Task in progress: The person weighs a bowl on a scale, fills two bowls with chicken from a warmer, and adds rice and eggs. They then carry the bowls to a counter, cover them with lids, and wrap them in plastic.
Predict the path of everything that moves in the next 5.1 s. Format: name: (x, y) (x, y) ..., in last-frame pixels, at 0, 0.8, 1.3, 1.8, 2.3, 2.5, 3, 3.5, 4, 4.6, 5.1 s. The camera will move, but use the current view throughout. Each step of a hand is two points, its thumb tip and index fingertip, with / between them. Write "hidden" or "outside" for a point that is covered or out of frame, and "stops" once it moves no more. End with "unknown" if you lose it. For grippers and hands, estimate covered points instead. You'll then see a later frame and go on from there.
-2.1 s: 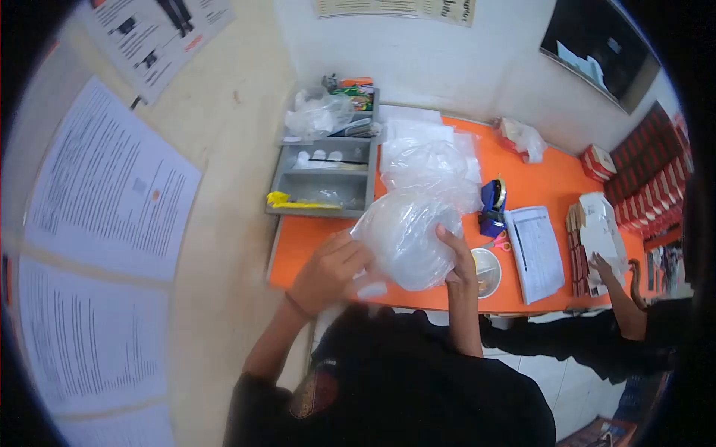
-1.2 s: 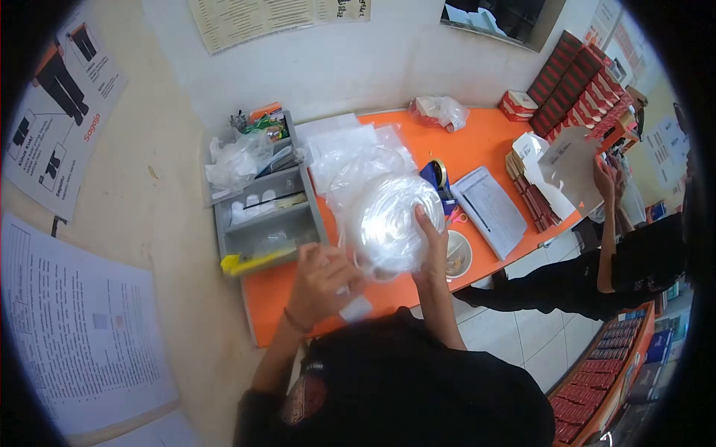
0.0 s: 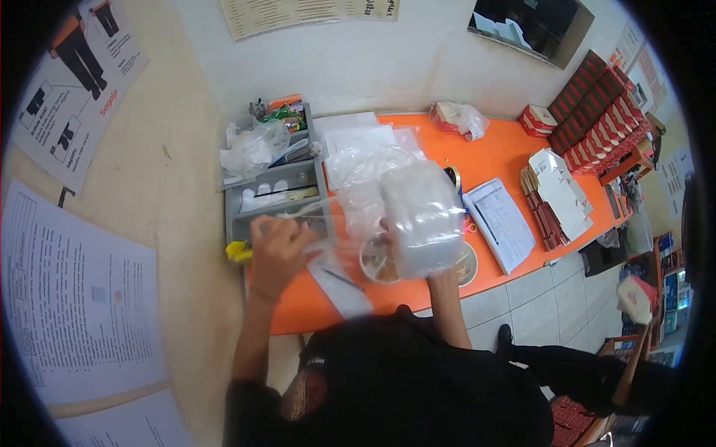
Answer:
stack of clear lids in a plastic sleeve: (422, 219) (320, 272) (334, 275) (321, 272) (398, 282) (386, 291) (339, 297) (324, 303) (302, 303) (283, 302) (293, 310)
left hand: (307, 236)/(314, 236) (285, 275)/(269, 256) (315, 283)/(292, 262) (306, 287)/(280, 272) (208, 263)/(214, 256) (215, 262)/(233, 252) (305, 310)/(306, 302) (270, 295)/(276, 283) (307, 320)/(277, 292) (310, 314)/(256, 292) (314, 318)/(271, 295)
right hand: (426, 201)/(398, 194) (347, 245)/(324, 248) (363, 242)/(347, 248) (331, 290)/(351, 219) (386, 248)/(367, 231) (356, 258)/(340, 243) (359, 274)/(355, 237) (348, 278)/(328, 269) (329, 293)/(331, 269) (320, 306)/(317, 301) (316, 309)/(315, 310)

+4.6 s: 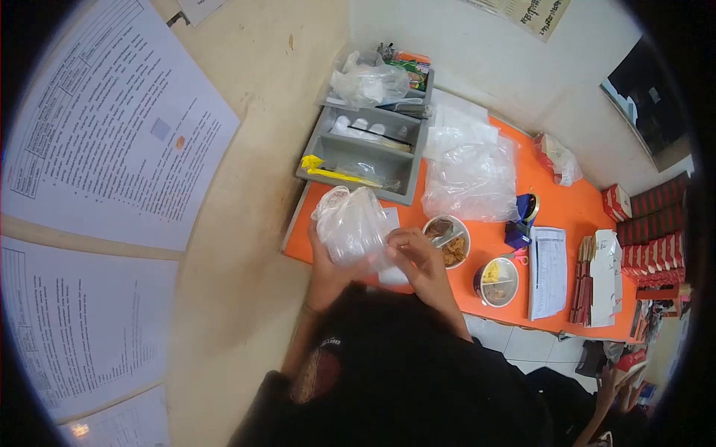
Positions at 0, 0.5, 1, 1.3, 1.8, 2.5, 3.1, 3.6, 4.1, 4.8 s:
stack of clear lids in a plastic sleeve: (352, 229) (352, 244) (354, 250) (355, 252) (354, 250) (360, 252) (354, 254) (358, 238) (356, 241) (350, 242)
left hand: (375, 254)/(328, 208) (369, 261)/(338, 219) (372, 271)/(344, 227) (370, 272)/(346, 229) (370, 270)/(347, 228) (370, 275)/(352, 230) (357, 274)/(338, 233) (358, 275)/(331, 234) (358, 268)/(347, 256) (354, 262)/(355, 250)
right hand: (389, 251)/(388, 245) (374, 254)/(371, 255) (380, 264)/(376, 266) (380, 265)/(375, 265) (379, 264)/(374, 264) (378, 273)/(380, 273) (368, 275)/(375, 256) (368, 264)/(379, 244) (367, 272)/(374, 249) (369, 255)/(371, 248)

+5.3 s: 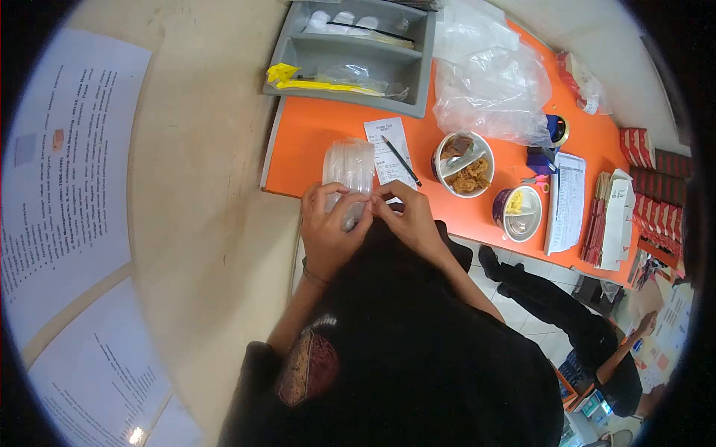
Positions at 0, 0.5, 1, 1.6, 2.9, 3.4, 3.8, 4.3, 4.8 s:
stack of clear lids in a plastic sleeve: (348, 179) (345, 178) (348, 179) (339, 184) (353, 187) (359, 192) (358, 193) (338, 184) outside
pair of clear round plastic lids: hidden hidden hidden (369, 193) (381, 192) (388, 199) (390, 202) (401, 198) (540, 144)
left hand: (364, 204)/(361, 195) (367, 201)/(348, 180) (370, 203)/(352, 173) (351, 207)/(333, 180) (374, 203)/(347, 169) (385, 209)/(358, 174) (369, 212)/(349, 178) (343, 193)/(320, 162) outside
right hand: (377, 198)/(376, 192) (374, 200)/(373, 198) (376, 205)/(374, 200) (375, 205)/(372, 205) (387, 206)/(387, 200) (387, 207)/(381, 207) (399, 201)/(394, 197) (413, 206)/(412, 183) (577, 169)/(579, 161)

